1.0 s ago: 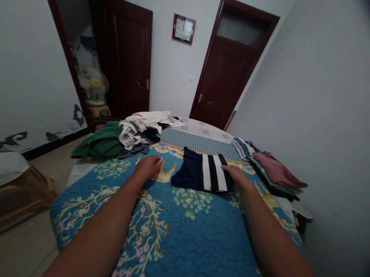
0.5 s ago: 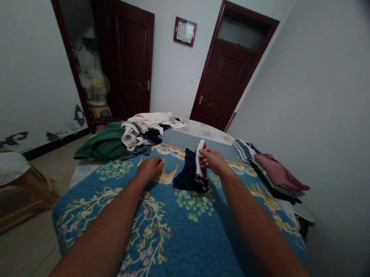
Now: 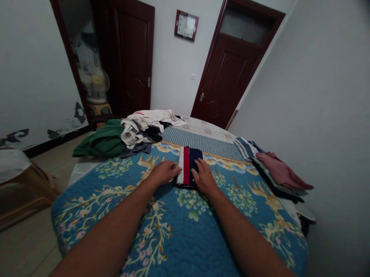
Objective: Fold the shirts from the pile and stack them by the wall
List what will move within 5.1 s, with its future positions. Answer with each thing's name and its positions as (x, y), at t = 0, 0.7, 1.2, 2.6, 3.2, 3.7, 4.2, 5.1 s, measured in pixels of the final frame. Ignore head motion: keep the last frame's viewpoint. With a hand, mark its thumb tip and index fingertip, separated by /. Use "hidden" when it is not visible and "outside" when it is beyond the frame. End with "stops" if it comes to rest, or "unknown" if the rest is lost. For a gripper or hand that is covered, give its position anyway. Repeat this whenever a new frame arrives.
left hand: (180, 168)/(177, 170) (176, 166)/(179, 159) (178, 170)/(181, 164) (191, 176)/(191, 164) (191, 175)/(191, 164) (190, 175)/(191, 164) (188, 175)/(189, 164) (184, 170)/(185, 165)
right hand: (193, 169)/(194, 161) (191, 172)/(195, 160) (197, 168)/(197, 159) (191, 155)/(193, 153) (197, 151)/(196, 150) (194, 169)/(198, 160) (190, 188)/(198, 173) (201, 174)/(202, 164)

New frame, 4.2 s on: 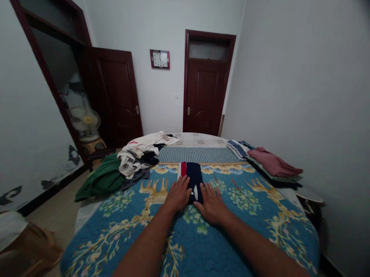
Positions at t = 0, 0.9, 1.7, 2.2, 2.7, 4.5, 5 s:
navy shirt with red and white stripes: (191, 181) (193, 181) (199, 188) (200, 182) (188, 187) hidden (243, 142)
left hand: (190, 190)/(189, 178) (184, 186)/(185, 181) (190, 182)/(192, 184) (197, 185)/(195, 177) (181, 178)/(189, 177) unknown
right hand: (195, 202)/(200, 185) (201, 185)/(201, 175) (212, 183)/(205, 172) (206, 190)/(199, 177) (195, 221)/(184, 195) unknown

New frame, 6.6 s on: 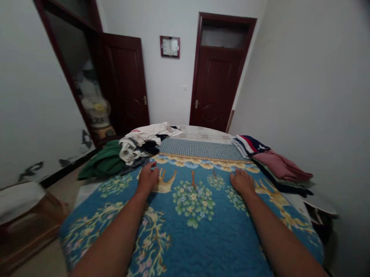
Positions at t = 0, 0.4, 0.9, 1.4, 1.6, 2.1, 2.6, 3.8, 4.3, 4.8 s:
white T-shirt with red and yellow print: (151, 132) (151, 132) (151, 132) (151, 132) (151, 132) (151, 132) (152, 132) (182, 166) (179, 164) (181, 158)
left hand: (157, 168)/(156, 163) (138, 166)/(132, 160) (144, 163)/(138, 155) (137, 161)/(132, 152) (135, 161)/(132, 154) (146, 147)/(139, 140) (142, 136)/(138, 132) (163, 171)/(165, 174) (150, 162)/(151, 162) (156, 160)/(156, 161)
right hand: (231, 174)/(234, 170) (230, 176)/(234, 172) (230, 175)/(232, 172) (230, 175)/(232, 171) (229, 175)/(231, 171) (229, 175)/(230, 171) (228, 175)/(229, 171) (203, 180)/(200, 181) (200, 184)/(199, 176) (210, 174)/(210, 174)

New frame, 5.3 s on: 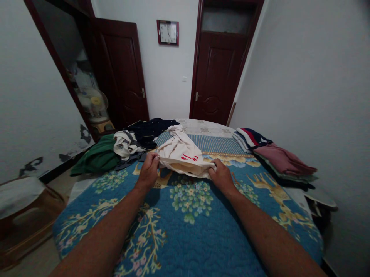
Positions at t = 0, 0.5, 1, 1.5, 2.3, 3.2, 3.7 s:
left hand: (158, 157)/(160, 158) (160, 159)/(161, 160) (161, 159)/(163, 161) (182, 178)/(185, 174) (181, 174)/(182, 178) (180, 172)/(181, 172) (179, 173)/(181, 173)
right hand: (211, 169)/(209, 164) (211, 166)/(208, 170) (217, 162)/(220, 162) (212, 164)/(213, 161) (218, 168)/(212, 161) (217, 170)/(212, 167) (229, 168)/(225, 163)

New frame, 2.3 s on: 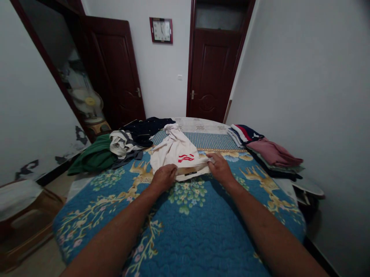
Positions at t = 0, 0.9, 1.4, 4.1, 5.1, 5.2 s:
white T-shirt with red and yellow print: (176, 153) (178, 152) (178, 153) (195, 167) (199, 169) (200, 170)
left hand: (176, 170)/(177, 174) (174, 168)/(176, 168) (174, 169)/(176, 169) (165, 159)/(161, 155) unknown
right hand: (211, 163)/(205, 157) (210, 165)/(206, 163) (222, 163)/(218, 159) unknown

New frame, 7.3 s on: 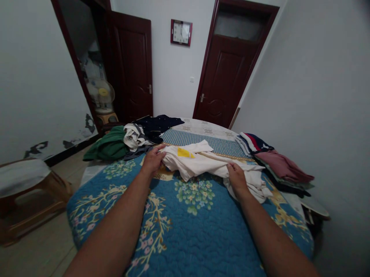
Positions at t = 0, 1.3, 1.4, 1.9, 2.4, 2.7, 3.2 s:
white T-shirt with red and yellow print: (208, 164) (215, 165) stops
left hand: (168, 153)/(166, 145) (183, 161)/(181, 150) (187, 169)/(185, 152) (192, 170)/(198, 159) (181, 160)/(184, 146) (174, 155)/(177, 147) (198, 170)/(199, 169)
right hand: (228, 164)/(225, 164) (207, 167)/(207, 160) (206, 167)/(208, 159) (213, 165)/(214, 164) (213, 170)/(213, 164) (208, 172)/(207, 163) (204, 175)/(201, 162)

